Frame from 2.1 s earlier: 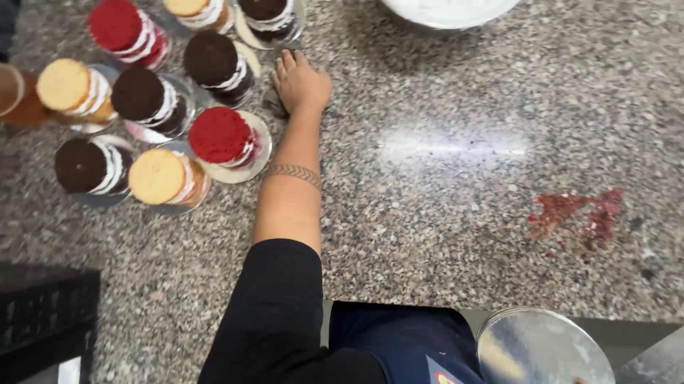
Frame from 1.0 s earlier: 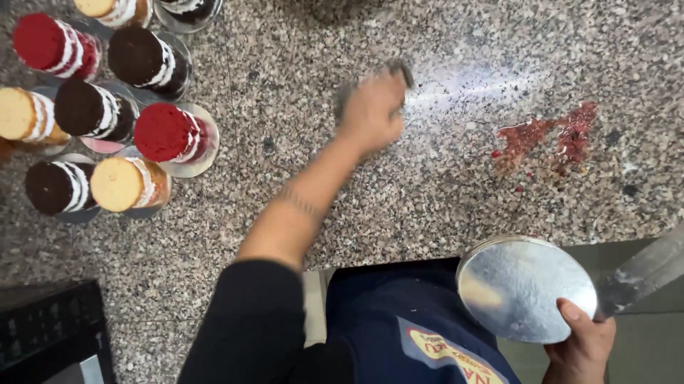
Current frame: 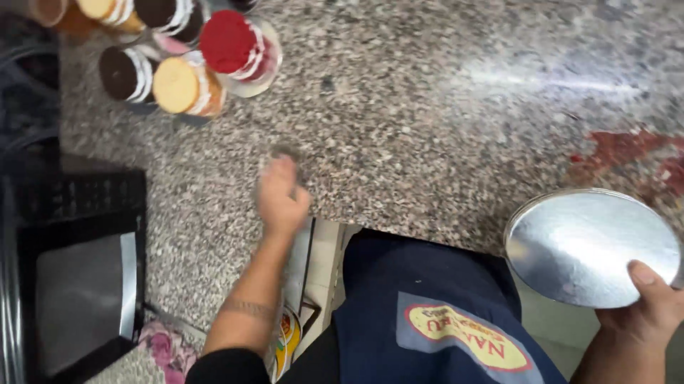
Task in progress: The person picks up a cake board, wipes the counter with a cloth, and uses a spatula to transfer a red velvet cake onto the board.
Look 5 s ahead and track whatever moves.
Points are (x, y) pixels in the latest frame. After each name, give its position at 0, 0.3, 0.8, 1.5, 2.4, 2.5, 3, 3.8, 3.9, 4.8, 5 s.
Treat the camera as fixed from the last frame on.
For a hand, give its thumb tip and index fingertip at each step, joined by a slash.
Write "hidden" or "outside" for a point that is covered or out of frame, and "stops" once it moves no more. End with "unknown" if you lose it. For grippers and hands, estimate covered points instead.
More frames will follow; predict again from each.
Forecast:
grey cloth: (280, 165) (342, 173) (302, 80) outside (229, 200) (209, 221) stops
metal spatula: hidden hidden hidden hidden outside (675, 194) (606, 276) outside outside outside outside
round silver cake board: (591, 249) (569, 237) (583, 265) (576, 329) (567, 259) (560, 264) (518, 349) (529, 357) (572, 362) outside outside
round silver cake board: hidden hidden hidden hidden hidden hidden hidden (536, 363) (574, 368) outside outside
left hand: (304, 188)/(298, 163) (350, 196)/(337, 164) (323, 107)/(310, 72) outside unknown
right hand: (631, 272)/(630, 237) (610, 259)/(618, 227) (631, 287)/(615, 267) (613, 352)/(619, 327) (628, 265)/(613, 234) (621, 272)/(597, 246) (569, 355)/(544, 323) outside outside outside outside

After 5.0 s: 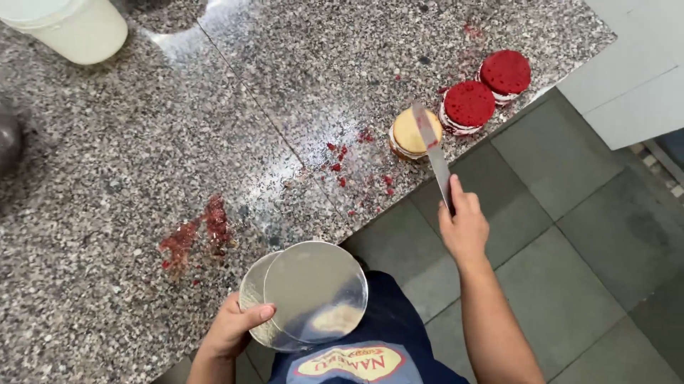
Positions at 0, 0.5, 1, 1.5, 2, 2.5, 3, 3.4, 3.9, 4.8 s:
metal spatula: (435, 158) (450, 205) (427, 172) (411, 192) (316, 238) (262, 257) (325, 167) (356, 172) (393, 165) (474, 150)
round silver cake board: (280, 301) (271, 296) (262, 304) (258, 255) (246, 247) (142, 317) (13, 375) (81, 320) (268, 295) (251, 286)
round silver cake board: (315, 291) (307, 286) (291, 285) (274, 234) (256, 211) (149, 274) (36, 325) outside outside hidden
small vanilla layer cake: (415, 133) (415, 133) (415, 133) (388, 135) (259, 203) (133, 270) (8, 326) outside outside hidden
left hand: (268, 309)/(279, 291) (259, 309)/(269, 287) (250, 318)/(259, 294) (252, 273)/(249, 253) (243, 256)/(247, 242) (141, 331)/(138, 316) (20, 367)/(28, 359) (75, 340)/(73, 330) (233, 313)/(246, 293) (234, 306)/(240, 284)
right hand: (441, 205)/(454, 177) (463, 245)/(470, 220) (436, 205)/(442, 184) (421, 226)/(426, 204) (345, 262)/(333, 242) (310, 266)/(289, 249) (369, 208)/(360, 185) (390, 215)/(385, 195) (348, 244)/(343, 218) (472, 184)/(482, 165)

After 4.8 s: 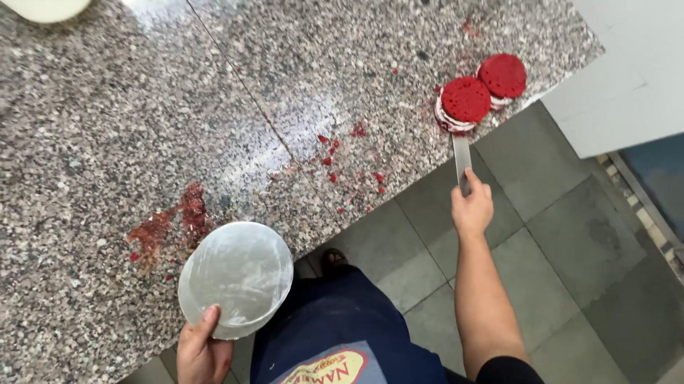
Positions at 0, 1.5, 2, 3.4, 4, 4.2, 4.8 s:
metal spatula: (462, 156) (216, 264) (231, 261) (210, 283) (272, 224) (262, 234) (225, 293)
round silver cake board: (229, 288) (139, 280) (86, 330) (38, 342) (40, 348) (45, 338) (55, 330)
round silver cake board: (240, 274) (150, 259) (96, 300) (60, 308) (58, 314) (64, 304) (75, 298)
small red velvet cake: (463, 103) (184, 208) (101, 268) (111, 255) (107, 262) (113, 253) (131, 240)
left hand: (210, 310)/(217, 285) (147, 294)/(149, 278) (90, 343)/(84, 328) (52, 369)/(55, 347) (56, 372)/(58, 352) (62, 362)/(67, 343) (72, 354)/(79, 334)
right hand: (458, 190)/(469, 171) (259, 278)/(236, 260) (284, 269)/(262, 255) (271, 297)/(246, 287) (313, 273)/(298, 254) (308, 277)/(297, 253) (287, 308)/(264, 293)

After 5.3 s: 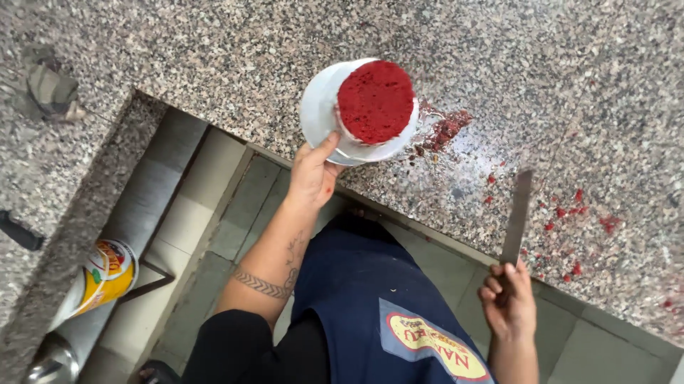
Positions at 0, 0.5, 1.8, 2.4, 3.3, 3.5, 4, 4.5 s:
metal spatula: (517, 222) (536, 212) (577, 284) outside outside outside outside (628, 305)
round silver cake board: (344, 115) (250, 127) (353, 71) (419, 105) (453, 128) (441, 132) (434, 125) (493, 155)
round silver cake board: (369, 111) (264, 116) hidden hidden hidden hidden hidden hidden
small red velvet cake: (375, 103) (251, 100) hidden hidden hidden hidden hidden hidden
small red velvet cake: hidden hidden outside outside outside outside outside (669, 234)
left hand: (331, 137)/(338, 127) (246, 134)/(246, 124) (333, 84)/(341, 68) (401, 115)/(404, 90) (438, 141)/(441, 114) (428, 142)/(430, 111) (415, 140)/(419, 111) (466, 173)/(476, 154)
right hand: (508, 274)/(512, 259) (517, 261)/(524, 245) (549, 305)/(569, 297) outside (674, 373)/outside (683, 366)/outside (664, 375)/outside (599, 331)/(638, 330)

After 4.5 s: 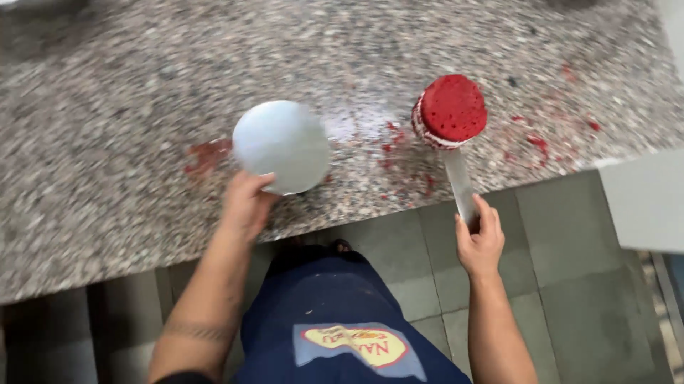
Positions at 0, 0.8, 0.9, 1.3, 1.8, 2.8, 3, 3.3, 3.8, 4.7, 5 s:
metal spatula: (460, 183) (322, 190) (316, 190) (282, 184) (246, 185) (245, 221) (276, 179) (273, 194) (268, 218) (311, 166) (297, 197)
round silver cake board: (281, 147) (267, 150) (261, 148) (239, 149) (200, 154) (144, 161) (143, 160) (149, 160) (164, 148) (177, 148) (178, 147)
small red velvet cake: (450, 111) (278, 128) (270, 129) (236, 129) (178, 138) (146, 138) (147, 136) (153, 137) (172, 129) (185, 134) (191, 137)
left hand: (270, 176)/(271, 154) (259, 187)/(264, 167) (257, 186)/(259, 166) (242, 181)/(242, 162) (202, 178)/(201, 158) (158, 208)/(150, 184) (158, 208)/(149, 184) (161, 207)/(156, 184) (173, 200)/(170, 178) (177, 200)/(177, 175) (178, 200)/(177, 172)
right hand: (458, 217)/(475, 197) (343, 223)/(343, 197) (338, 223)/(335, 198) (310, 216)/(303, 196) (283, 208)/(274, 193) (299, 258)/(286, 237) (318, 233)/(312, 209) (356, 220)/(358, 196) (321, 253)/(309, 232) (335, 230)/(334, 205) (336, 241)/(328, 219)

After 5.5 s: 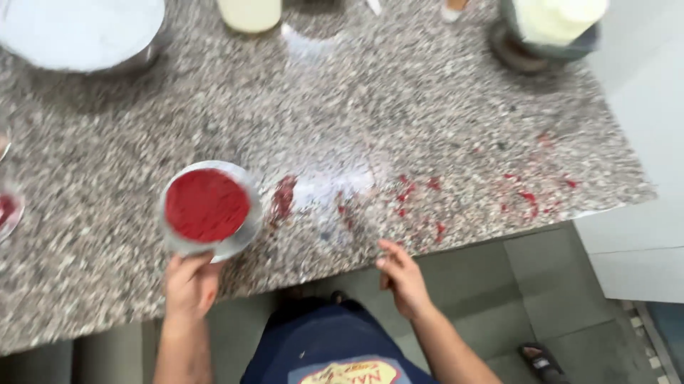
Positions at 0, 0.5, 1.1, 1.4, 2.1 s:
metal spatula: (376, 208) (374, 191) (333, 220) (338, 219) (345, 217)
round silver cake board: (212, 211) (124, 265) (54, 310) (22, 307) outside
small red velvet cake: (207, 206) (108, 257) (28, 303) outside outside
left hand: (207, 255)/(200, 221) (140, 292)/(113, 261) (48, 334)/(43, 305) (17, 343)/(24, 324) outside
right hand: (381, 262)/(382, 245) (375, 258)/(374, 242) (364, 258)/(358, 239) (367, 255)/(358, 239) (370, 260)/(366, 241)

